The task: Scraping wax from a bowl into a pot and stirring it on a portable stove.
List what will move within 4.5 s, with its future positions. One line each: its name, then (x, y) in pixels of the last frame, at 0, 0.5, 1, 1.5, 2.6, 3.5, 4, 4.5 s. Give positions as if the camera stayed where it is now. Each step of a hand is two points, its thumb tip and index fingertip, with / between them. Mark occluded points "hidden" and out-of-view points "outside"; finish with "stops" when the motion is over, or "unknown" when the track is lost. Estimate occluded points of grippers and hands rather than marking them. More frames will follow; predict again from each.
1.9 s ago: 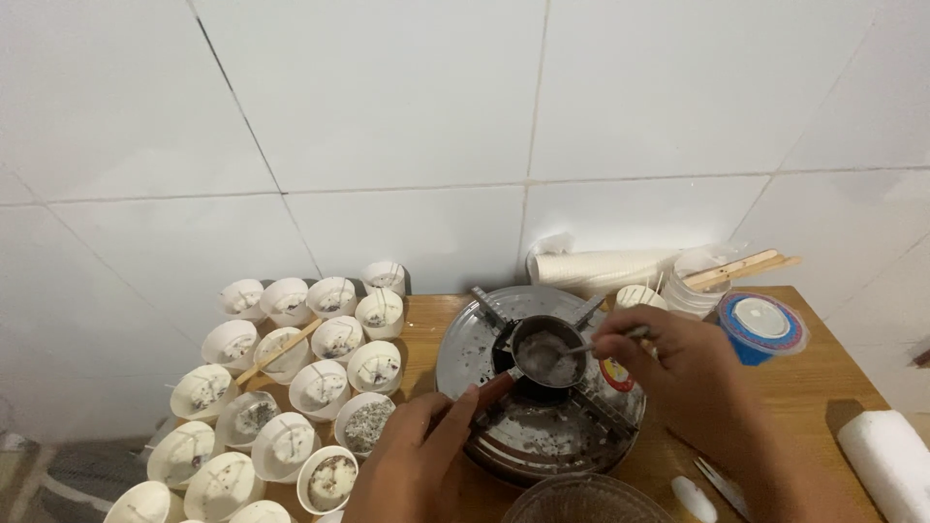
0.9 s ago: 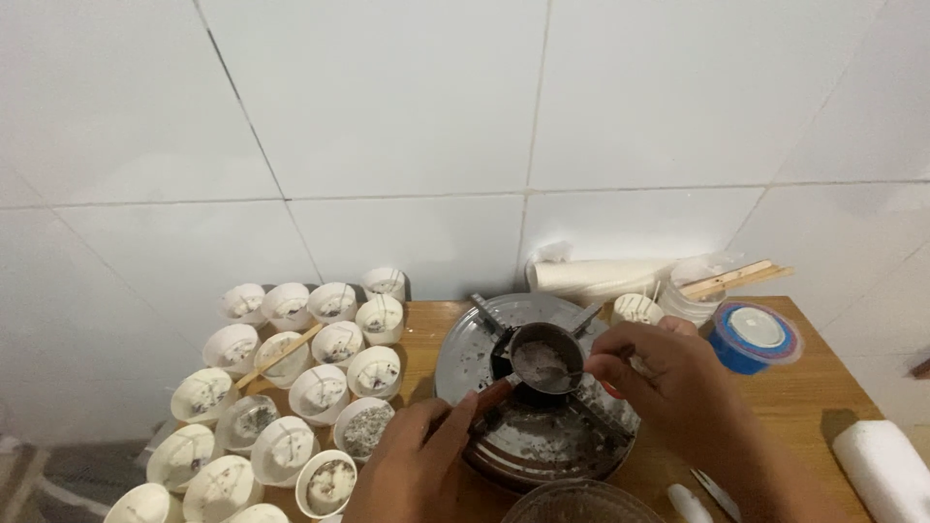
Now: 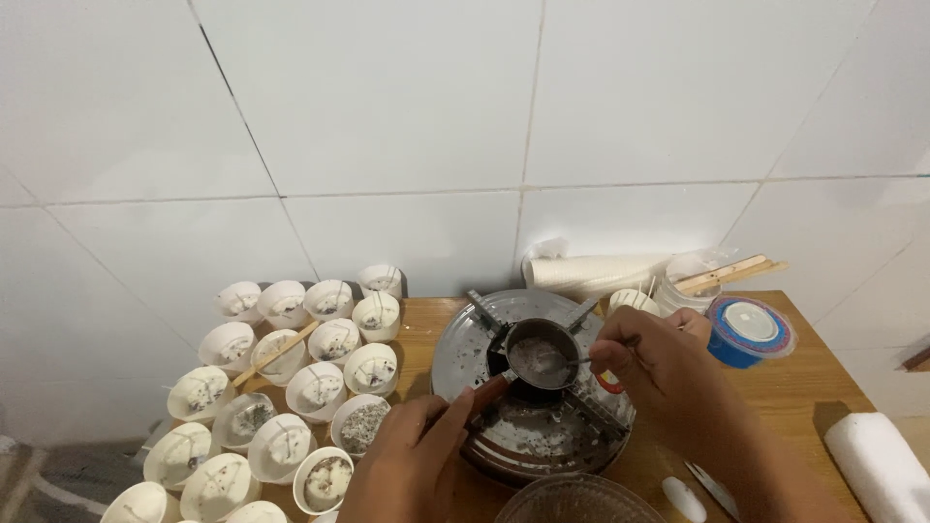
metal spoon: (575, 362) (573, 364) (574, 336) (583, 353) (588, 387) stops
left hand: (468, 448)/(473, 384) (455, 431)/(457, 391) (448, 417)/(446, 386) (460, 423)/(456, 385) (459, 426)/(464, 388) (469, 433)/(472, 393) (454, 428)/(459, 385) (435, 419)/(448, 380)
right hand: (595, 342)/(606, 366) (588, 346)/(603, 372) (607, 333)/(600, 343) (596, 343)/(596, 347) (658, 398)/(645, 351) (650, 398)/(646, 393) (645, 397)/(642, 390) (647, 392)/(640, 388)

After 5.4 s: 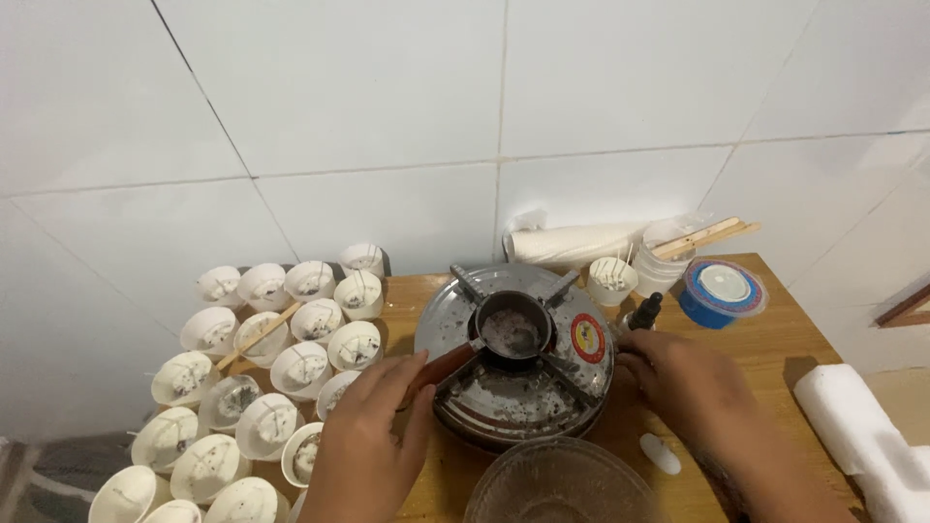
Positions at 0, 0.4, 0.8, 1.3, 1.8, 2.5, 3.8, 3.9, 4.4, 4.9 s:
metal spoon: (545, 359) (545, 359) (506, 345) (511, 325) (511, 318) (510, 324) (511, 323) (504, 330) (521, 333) (526, 314)
left hand: (429, 393)/(425, 354) (435, 395)/(428, 354) (433, 395)/(433, 359) (436, 398)/(438, 360) (436, 393)/(438, 359) (437, 398)/(441, 363) stops
right hand: (624, 358)/(621, 352) (624, 399)/(589, 315) (527, 346)/(523, 340) (556, 321)/(534, 327) (567, 327)/(534, 322) (568, 335)/(537, 332) (564, 332)/(538, 324) (555, 337)/(531, 330) (563, 324)/(547, 325) (571, 313)/(555, 311)

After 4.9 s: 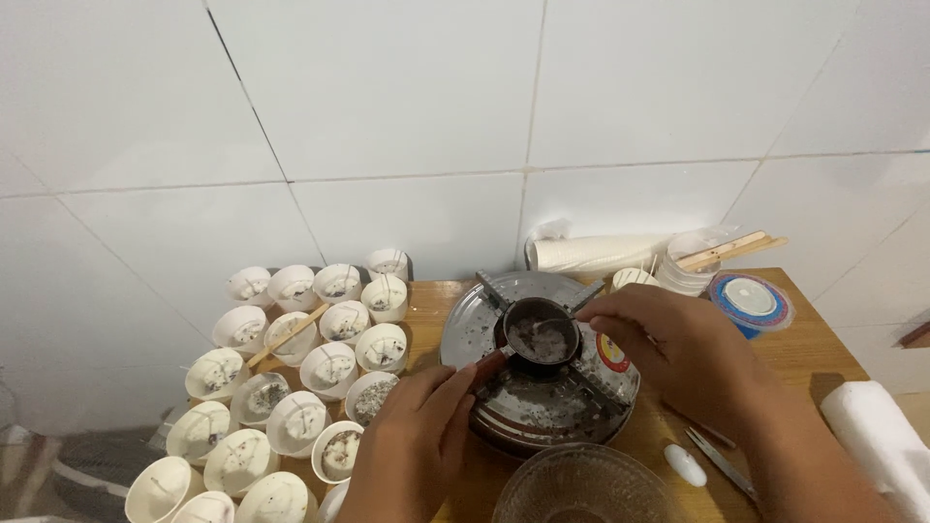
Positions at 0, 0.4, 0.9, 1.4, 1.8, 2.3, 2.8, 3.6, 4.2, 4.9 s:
small metal pot with wooden handle: (538, 336) (537, 335) (535, 335) (535, 334) (535, 333) (533, 339) (531, 353) (529, 356) (534, 338) (535, 336)
metal spoon: (568, 320) (570, 320) (567, 343) (576, 324) (574, 322) (562, 331) (573, 345) (570, 347) (575, 317) (574, 326)
left hand: (467, 402)/(474, 368) (467, 400)/(466, 365) (467, 398)/(470, 368) (469, 395)/(470, 366) (470, 396)/(470, 366) (469, 402)/(468, 365) (465, 410)/(493, 368) (464, 405)/(485, 369) (463, 400)/(468, 363) (464, 400)/(465, 366)
right hand: (601, 321)/(584, 319) (595, 330)/(588, 319) (608, 347)/(580, 342) (600, 333)/(592, 321) (588, 331)/(610, 336) (592, 345)/(575, 325) (615, 357)/(589, 345) (595, 351)/(567, 337) (591, 294)/(588, 311) (590, 311)/(590, 318)

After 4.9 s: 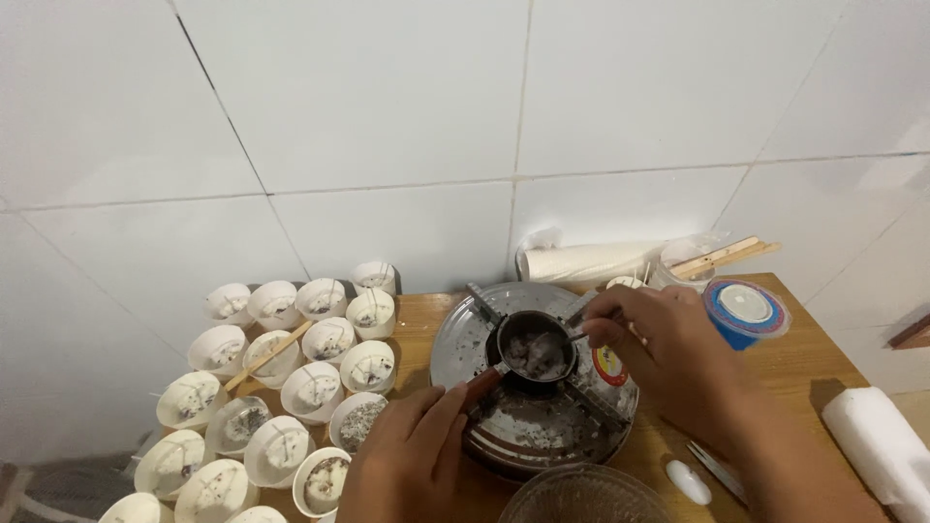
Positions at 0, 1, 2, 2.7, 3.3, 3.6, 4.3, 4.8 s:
metal spoon: (573, 338) (563, 358) (572, 360) (565, 357) (568, 357) (576, 363) (581, 335) (567, 364)
right hand: (589, 322)/(589, 329) (575, 342)/(577, 359) (596, 342)/(587, 351) (581, 346)/(580, 357) (581, 346)/(585, 367) (593, 347)/(603, 371) (623, 301)/(602, 322) (590, 354)/(574, 360)

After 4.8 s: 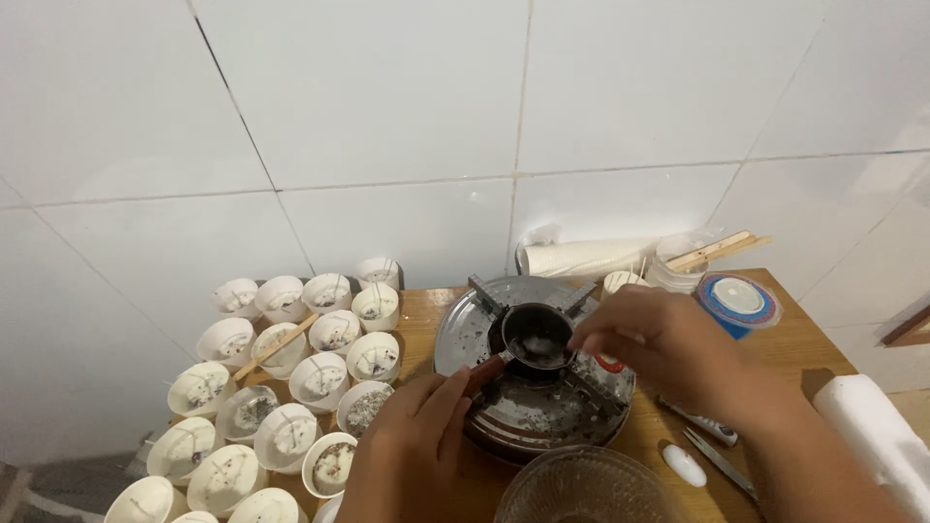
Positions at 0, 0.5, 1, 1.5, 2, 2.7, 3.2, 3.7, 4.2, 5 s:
metal spoon: (565, 349) (560, 364) (569, 363) (569, 366) (562, 360) (560, 337) (575, 331) (575, 347) (572, 361) (557, 353)
right hand: (587, 338)/(572, 345) (580, 374)/(563, 369) (591, 364)/(590, 375) (586, 367)/(588, 376) (578, 368)/(572, 374) (585, 314)/(572, 332) (608, 298)/(586, 319) (612, 346)/(594, 339) (597, 370)/(597, 374) (587, 355)/(563, 353)

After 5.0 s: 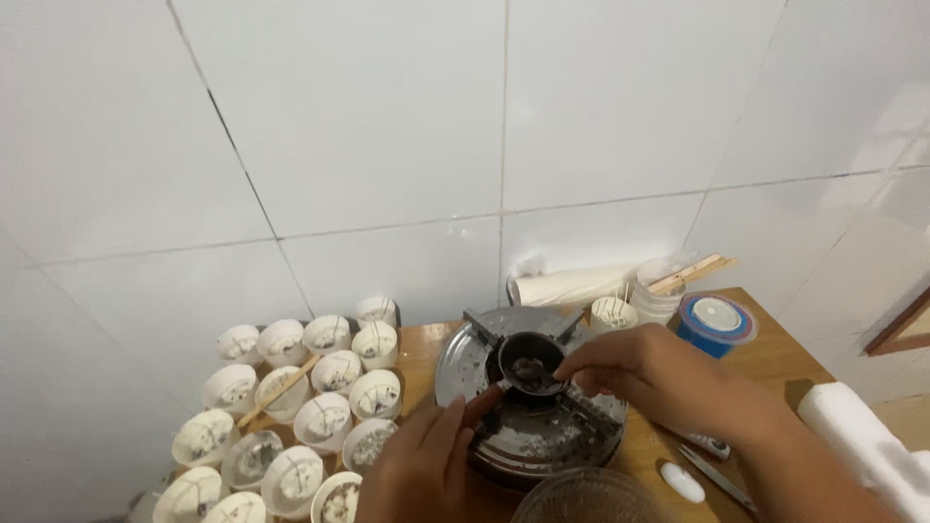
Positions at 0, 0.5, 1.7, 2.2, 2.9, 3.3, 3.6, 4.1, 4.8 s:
metal spoon: (552, 378) (551, 376) (584, 343) (572, 365) (568, 372) (567, 374) (568, 372) (571, 376) (572, 362)
left hand: (466, 430)/(460, 395) (470, 429)/(472, 397) (482, 437)/(479, 393) (476, 432)/(473, 392) (476, 432)/(482, 397) stops
right hand: (580, 378)/(557, 377) (575, 385)/(556, 384) (612, 330)/(604, 330) (600, 365)/(585, 360) (611, 379)/(607, 387) (608, 370)/(607, 384) (609, 367)/(604, 383) (612, 370)/(617, 385) (603, 350)/(601, 361)

